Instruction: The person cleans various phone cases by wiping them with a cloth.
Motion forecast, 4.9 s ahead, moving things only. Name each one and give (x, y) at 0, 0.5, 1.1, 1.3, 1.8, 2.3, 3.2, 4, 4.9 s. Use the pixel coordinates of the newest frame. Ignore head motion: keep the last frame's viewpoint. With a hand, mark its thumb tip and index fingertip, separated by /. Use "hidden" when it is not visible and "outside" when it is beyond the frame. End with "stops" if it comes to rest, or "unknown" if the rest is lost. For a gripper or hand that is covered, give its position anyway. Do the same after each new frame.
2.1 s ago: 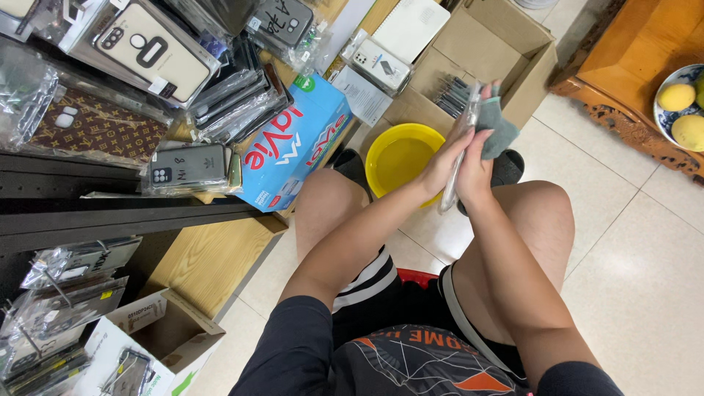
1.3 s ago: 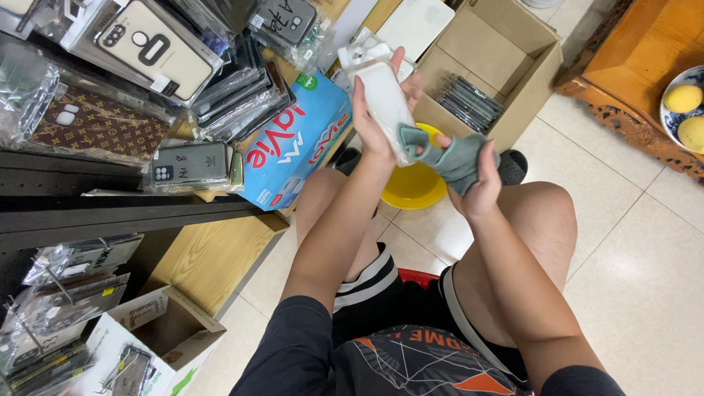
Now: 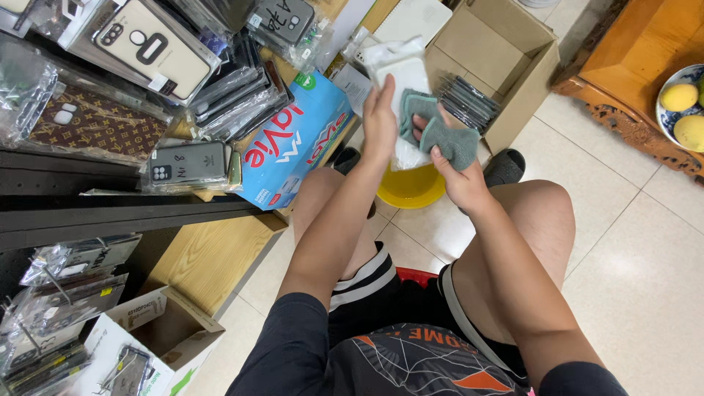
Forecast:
green cleaning cloth: (440, 132) (459, 142) (498, 127) (491, 120) (427, 145) (490, 118) (425, 151) (488, 116) (516, 110)
clear phone case in plastic sleeve: (400, 101) (400, 89) (461, 146) (459, 149) (410, 99) (404, 101) (382, 94) (459, 149) (455, 135)
left hand: (395, 72)/(395, 75) (406, 78)/(391, 67) (469, 125)/(468, 100) (469, 126)/(480, 103) (383, 93)/(422, 77) (389, 81)/(412, 59) (364, 87)/(387, 59) (476, 120)/(477, 87) (446, 110)/(462, 106)
right hand: (431, 146)/(429, 109) (452, 145)/(431, 139) (482, 125)/(478, 122) (470, 136)/(462, 127) (446, 164)/(422, 143) (509, 120)/(489, 108) (427, 164)/(404, 140) (521, 107)/(521, 80) (523, 105)/(517, 94)

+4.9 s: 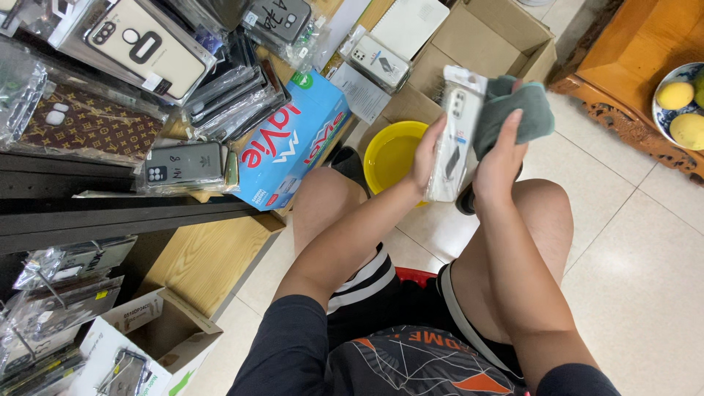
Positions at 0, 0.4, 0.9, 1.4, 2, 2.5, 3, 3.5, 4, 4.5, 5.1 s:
green cleaning cloth: (515, 113) (456, 116) (423, 145) (447, 139) (514, 125) (492, 123) (437, 160) (458, 134) (510, 121) (508, 107) (434, 116)
clear phone case in plastic sleeve: (453, 137) (438, 139) (393, 101) (422, 88) (472, 137) (455, 123) (420, 94) (423, 90) (487, 137) (485, 146) (410, 100)
left hand: (444, 113)/(460, 108) (441, 107)/(461, 101) (373, 92)/(388, 79) (421, 85)/(421, 66) (474, 137)/(462, 121) (470, 119)/(445, 117) (420, 91)/(392, 58) (440, 103)/(414, 60) (499, 158)/(489, 105) (491, 141)/(501, 108) (413, 88)/(408, 73)
right hand: (521, 108)/(516, 97) (458, 135)/(455, 92) (393, 176)/(401, 159) (429, 163)/(443, 111) (550, 107)/(513, 88) (486, 125)/(450, 131) (441, 142)/(424, 153) (484, 127)/(455, 108) (525, 121)/(517, 96) (525, 127)/(535, 82) (419, 163)/(420, 124)

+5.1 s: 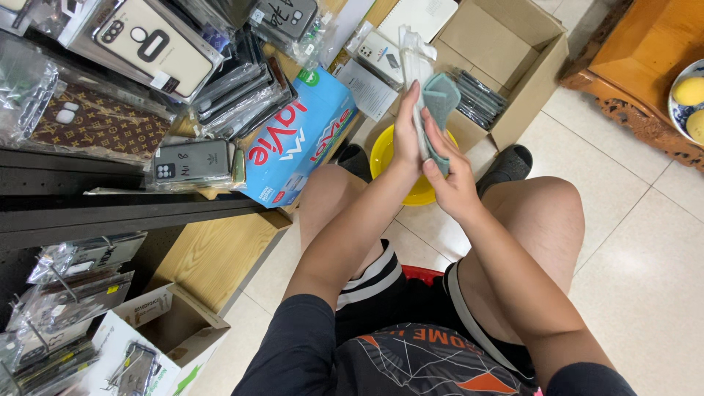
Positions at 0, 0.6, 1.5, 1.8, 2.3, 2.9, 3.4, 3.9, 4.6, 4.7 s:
green cleaning cloth: (440, 110) (458, 115) (517, 134) (460, 155) (464, 133) (404, 140) (407, 122) (405, 117) (473, 88) (484, 97)
clear phone case in plastic sleeve: (416, 93) (448, 93) (442, 91) (445, 75) (426, 100) (372, 97) (366, 90) stops
clear phone case in plastic sleeve: (381, 55) (381, 55) (381, 55) (381, 55) (381, 55) (381, 55) (381, 55) (382, 54) (459, 25) (470, 20)
left hand: (419, 81)/(414, 65) (439, 84)/(465, 84) (441, 114)/(444, 78) (436, 92)/(411, 66) (455, 128)/(434, 146) (486, 137)/(470, 154) (493, 144)/(477, 160) (487, 123)/(477, 138) (402, 71)/(409, 80) (409, 65)/(405, 67)
right hand: (425, 158)/(426, 117) (439, 170)/(432, 120) (578, 112)/(548, 98) (481, 110)/(473, 121) (446, 108)/(454, 113) (390, 105)/(404, 112) (401, 92)/(409, 105) (397, 88)/(403, 96) (504, 49)/(502, 60) (523, 59)/(525, 63)

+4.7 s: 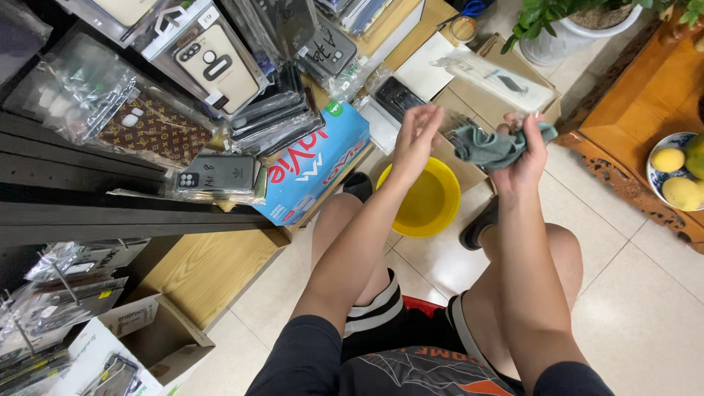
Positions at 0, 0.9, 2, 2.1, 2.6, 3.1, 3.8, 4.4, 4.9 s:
green cleaning cloth: (495, 144) (506, 183) (528, 173) (528, 174) (526, 172) (523, 169) (531, 168) (527, 177) (523, 156)
clear phone case in plastic sleeve: (497, 79) (466, 134) (483, 185) (482, 188) (478, 185) (477, 192) (479, 201) (472, 200) (473, 192)
left hand: (438, 109)/(430, 110) (467, 133)/(467, 93) (490, 158)/(488, 175) (489, 160)/(487, 177) (485, 162)/(492, 168) (489, 181)/(484, 187) (503, 187)/(500, 171) (481, 173)/(484, 169) (478, 161)/(485, 156)
right hand: (533, 116)/(533, 120) (515, 161)/(499, 157) (506, 158)/(514, 166) (505, 159)/(514, 167) (498, 160)/(507, 165) (508, 150)/(503, 155) (558, 144)/(546, 149) (554, 152)/(550, 154) (512, 165)/(519, 163)

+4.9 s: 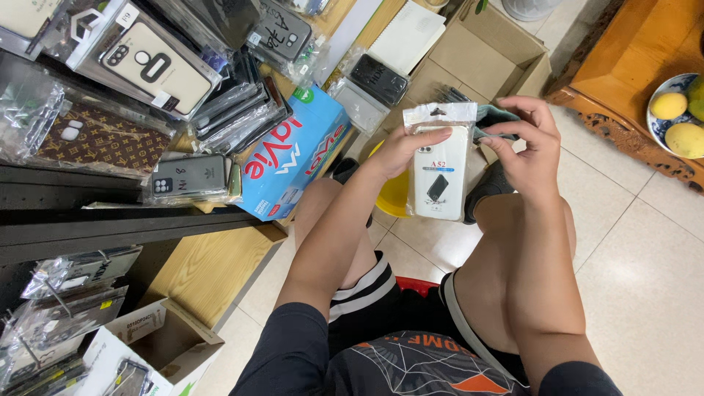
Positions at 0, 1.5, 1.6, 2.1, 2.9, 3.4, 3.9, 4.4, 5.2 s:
green cleaning cloth: (492, 121) (483, 119) (481, 118) (478, 131) (483, 144) (482, 155) (485, 103) (472, 104) (380, 45)
clear phone case in plastic sleeve: (439, 165) (431, 159) (425, 158) (424, 155) (429, 179) (431, 187) (435, 175) (433, 159) (397, 109)
left hand: (447, 132)/(455, 126) (443, 144)/(447, 137) (436, 138)/(442, 131) (432, 131)/(439, 124) (440, 148)/(453, 141) (449, 157)/(459, 152) (441, 136)/(451, 132) (438, 128)/(450, 124) (372, 79)/(365, 71)
right hand: (480, 132)/(487, 129) (481, 137)/(497, 129) (486, 132)/(499, 126) (505, 124)/(515, 115) (515, 113)/(515, 113) (497, 117)/(503, 115) (475, 128)/(491, 109) (487, 122)/(496, 120) (437, 171)/(434, 165)

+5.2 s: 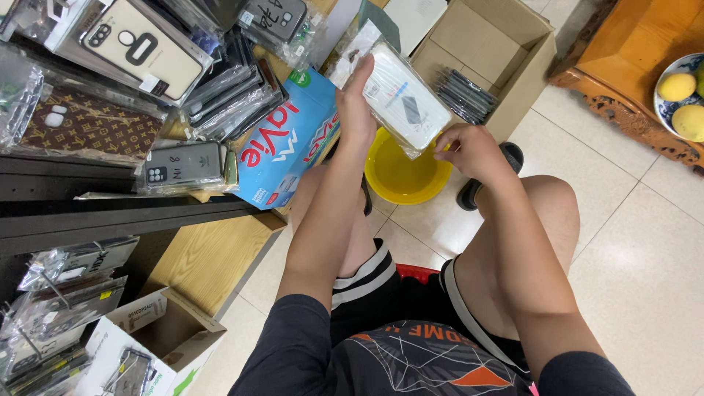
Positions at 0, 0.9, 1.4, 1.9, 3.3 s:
green cleaning cloth: (377, 24) (447, 122) (486, 111) (446, 107) (485, 102)
clear phone case in plastic sleeve: (396, 93) (394, 142) (414, 120) hidden (479, 137)
left hand: (369, 61)/(362, 53) (400, 96)/(412, 92) (421, 79)/(405, 87) (453, 144)/(460, 139) (467, 156)/(479, 142)
right hand: (437, 158)/(434, 152) (450, 135)/(430, 130) (511, 85)/(494, 90) (444, 128)/(440, 98) (504, 75)/(495, 83)

